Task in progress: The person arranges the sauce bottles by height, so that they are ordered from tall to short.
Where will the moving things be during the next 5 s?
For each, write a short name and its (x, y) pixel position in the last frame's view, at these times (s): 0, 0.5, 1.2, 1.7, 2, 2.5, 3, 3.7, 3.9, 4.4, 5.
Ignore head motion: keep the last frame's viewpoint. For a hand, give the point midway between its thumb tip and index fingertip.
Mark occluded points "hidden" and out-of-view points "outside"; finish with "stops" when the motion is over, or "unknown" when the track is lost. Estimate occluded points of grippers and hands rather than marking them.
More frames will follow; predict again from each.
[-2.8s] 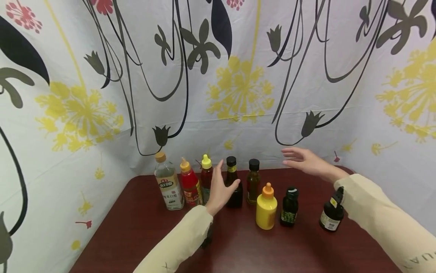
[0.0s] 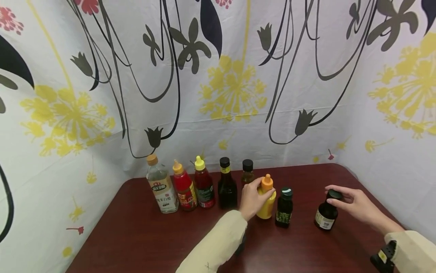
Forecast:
yellow squeeze bottle with orange cap: (266, 199) (270, 193) (269, 189) (270, 191) (270, 191) (271, 189) stops
left hand: (276, 185) (279, 179) (277, 176) (278, 177) (279, 178) (279, 175) (279, 174) (279, 173) (279, 174) (294, 189) (297, 200)

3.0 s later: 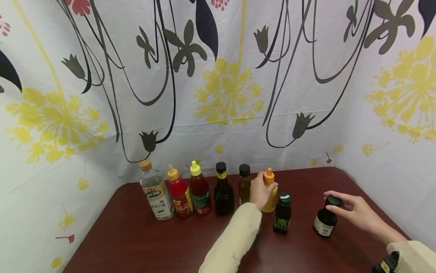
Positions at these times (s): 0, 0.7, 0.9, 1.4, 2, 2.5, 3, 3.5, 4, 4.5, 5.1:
small dark bottle with green label: (283, 214) (283, 214) (283, 214) (283, 214) (283, 214) (283, 214) (283, 214) (288, 217) (293, 205) (291, 199) (290, 198)
left hand: (277, 179) (277, 178) (276, 180) (292, 195) (295, 206) (294, 206) (294, 207) (302, 209) (305, 197) (303, 190) (301, 190)

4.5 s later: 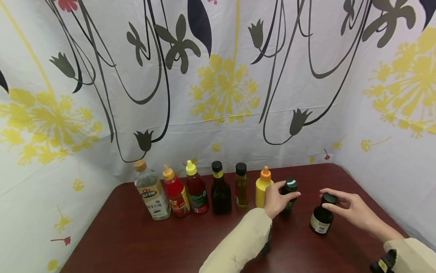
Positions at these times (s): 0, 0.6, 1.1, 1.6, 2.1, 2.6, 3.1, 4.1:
squat dark bottle with white label: (323, 215) (323, 215) (323, 215) (323, 215) (323, 215) (322, 213) (315, 201) (304, 194)
left hand: (301, 188) (298, 188) (296, 183) (297, 183) (297, 183) (296, 182) (296, 176) (297, 178)
right hand: (326, 198) (326, 198) (326, 198) (326, 198) (326, 198) (325, 195) (318, 182) (306, 176)

